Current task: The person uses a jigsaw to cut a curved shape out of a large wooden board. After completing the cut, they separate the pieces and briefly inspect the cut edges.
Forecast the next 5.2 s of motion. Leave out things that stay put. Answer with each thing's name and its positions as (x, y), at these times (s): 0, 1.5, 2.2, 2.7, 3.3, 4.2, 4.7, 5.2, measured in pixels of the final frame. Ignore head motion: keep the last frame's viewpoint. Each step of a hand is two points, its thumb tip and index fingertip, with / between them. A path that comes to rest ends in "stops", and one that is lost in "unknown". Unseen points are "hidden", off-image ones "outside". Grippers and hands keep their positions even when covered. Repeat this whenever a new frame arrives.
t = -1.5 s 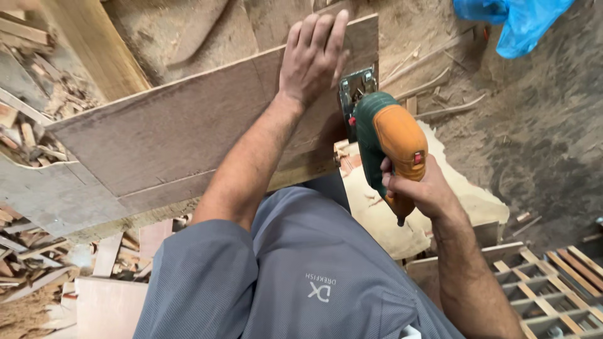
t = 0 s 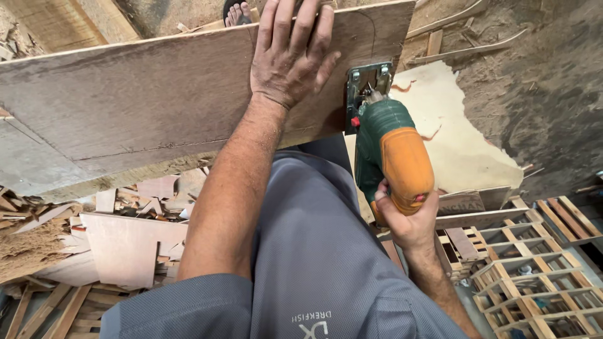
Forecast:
green and orange jigsaw: (394, 151) (397, 148) (390, 150) (392, 151) (393, 154) (398, 155) (404, 155) (410, 156)
long brown plywood board: (207, 92) (210, 94) (219, 95) (222, 100) (230, 103) (243, 110) (252, 111) (263, 114)
left hand: (328, 55)/(325, 10) (336, 60)/(335, 17) (332, 66)/(329, 29) (334, 71)/(332, 35) (336, 74)/(337, 38) (346, 81)/(343, 48) (350, 83)/(348, 52) (359, 87)/(356, 56)
right hand: (382, 195)/(383, 187) (386, 196)/(387, 186) (381, 199)/(383, 191) (383, 199)/(385, 194) (384, 201)/(387, 193) (392, 203)/(396, 194) (398, 202)/(402, 192) (404, 203)/(409, 193)

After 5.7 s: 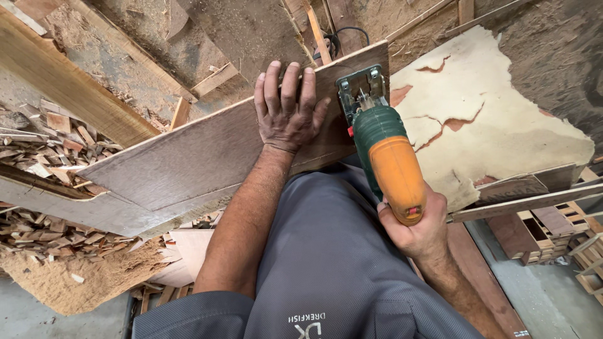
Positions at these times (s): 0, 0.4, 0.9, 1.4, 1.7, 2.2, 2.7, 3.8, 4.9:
green and orange jigsaw: (386, 154) (390, 154) (393, 151) (397, 144) (395, 141) (391, 135) (397, 125) (406, 101) (418, 76)
long brown plywood board: (234, 142) (236, 144) (236, 145) (232, 148) (227, 147) (216, 149) (212, 148) (209, 141) (206, 133)
left hand: (326, 95)/(310, 69) (328, 97)/(314, 71) (330, 97)/(316, 71) (333, 96)/(317, 68) (331, 95)/(314, 68) (327, 93)/(310, 66) (327, 89)/(308, 60) (327, 73)/(309, 44) (336, 59)/(315, 29)
right hand: (385, 206)/(389, 194) (388, 205)/(392, 196) (390, 204)/(393, 194) (393, 200)/(392, 193) (389, 197)/(390, 191) (386, 191)/(384, 191) (398, 184)/(398, 177) (414, 160)/(415, 154) (438, 139)/(436, 124)

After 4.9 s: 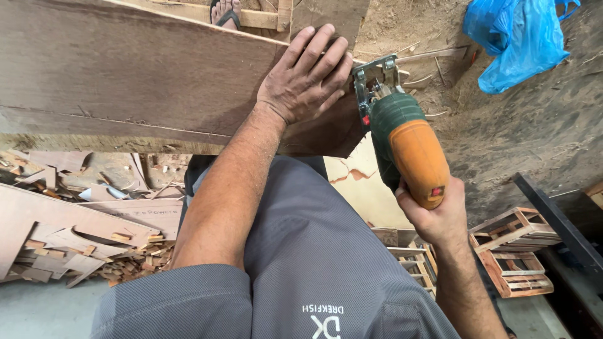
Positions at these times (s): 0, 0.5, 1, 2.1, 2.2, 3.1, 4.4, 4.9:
green and orange jigsaw: (406, 139) (413, 135) (418, 129) (430, 120) (430, 120) (433, 114) (429, 111) (426, 111)
long brown plywood board: (170, 73) (171, 72) (171, 73) (179, 76) (179, 76) (181, 77) (178, 85) (176, 84)
left hand: (338, 89)/(348, 56) (344, 86)/(352, 54) (347, 85)/(353, 51) (351, 85)/(359, 48) (351, 83)/(360, 46) (358, 85)/(361, 38) (355, 90)/(361, 40) (353, 91)/(361, 39)
right hand: (400, 191)/(402, 179) (412, 185)/(416, 174) (424, 184)/(429, 169) (447, 180)/(452, 159) (448, 179)/(452, 158) (457, 172)/(460, 152) (462, 176)/(461, 147) (462, 177)/(459, 144)

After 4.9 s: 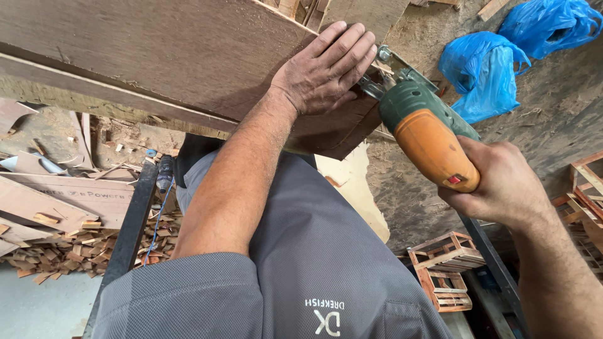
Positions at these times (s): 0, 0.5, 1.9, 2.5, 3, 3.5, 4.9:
green and orange jigsaw: (422, 124) (421, 121) (322, 218) (316, 197) (337, 178) (330, 195) (360, 186)
long brown plywood board: (181, 47) (187, 47) (249, 49) (249, 49) (249, 49) (249, 49) (240, 1)
L-shaped plywood offcut: hidden (195, 115) (222, 95) outside outside hidden hidden
left hand: (353, 95)/(373, 46) (356, 90)/(372, 42) (246, 103)/(245, 102) outside outside unknown
right hand: (446, 189)/(447, 159) (439, 179)/(449, 160) (319, 228)/(321, 221) (317, 199)/(315, 198) (340, 180)/(335, 179) (335, 196)/(333, 195) (346, 235)/(361, 220)

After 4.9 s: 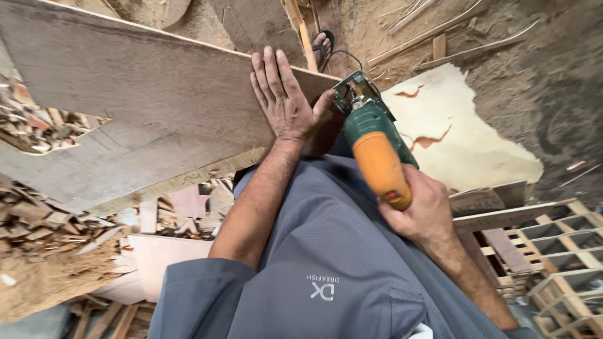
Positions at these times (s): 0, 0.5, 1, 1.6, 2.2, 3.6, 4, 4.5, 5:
green and orange jigsaw: (374, 143) (388, 130) (394, 127) (400, 125) (402, 124) (395, 120) (402, 122) (400, 119) (401, 117)
long brown plywood board: (179, 80) (199, 97) (200, 101) (202, 99) (205, 98) (204, 100) (204, 100) (203, 95) (204, 94)
left hand: (335, 88)/(277, 53) (335, 83)/(289, 53) (334, 84)/(292, 56) (336, 84)/(295, 56) (337, 82)/(296, 53) (329, 84)/(296, 54) (337, 84)/(296, 55) (333, 83)/(297, 52) (336, 82)/(300, 50)
right hand: (384, 198)/(395, 176) (410, 189)/(419, 166) (420, 187)/(425, 161) (429, 187)/(434, 159) (429, 186)/(434, 155) (427, 183)/(429, 150) (431, 185)/(434, 154) (428, 181)/(432, 149) (430, 177)/(432, 148)

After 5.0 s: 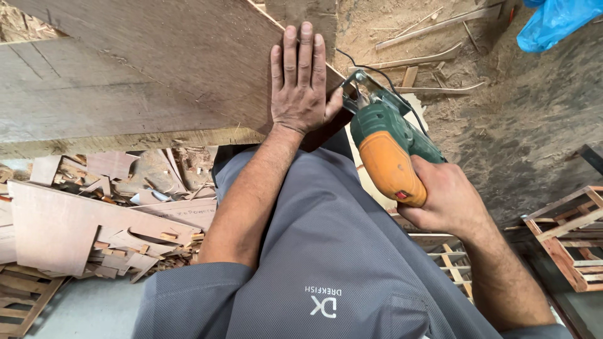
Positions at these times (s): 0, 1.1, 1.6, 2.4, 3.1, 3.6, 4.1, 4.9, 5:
green and orange jigsaw: (389, 140) (398, 164) (373, 173) (319, 188) (314, 196) (309, 202) (320, 194) (297, 134) (289, 117)
long brown plywood board: (188, 45) (185, 25) (201, 22) (253, 11) (222, 33) (231, 20) outside outside outside
left hand: (334, 85)/(314, 40) (288, 39)/outside (243, 43)/outside (142, 50)/(67, 3) (113, 65)/(84, 47) outside outside outside outside
right hand: (400, 202)/(409, 176) (394, 175)/(395, 170) (369, 181)/(371, 178) (318, 195)/(320, 189) (313, 205)/(315, 200) (305, 213)/(308, 207) (314, 212)/(317, 209) (290, 176)/(296, 157) (281, 161)/(286, 144)

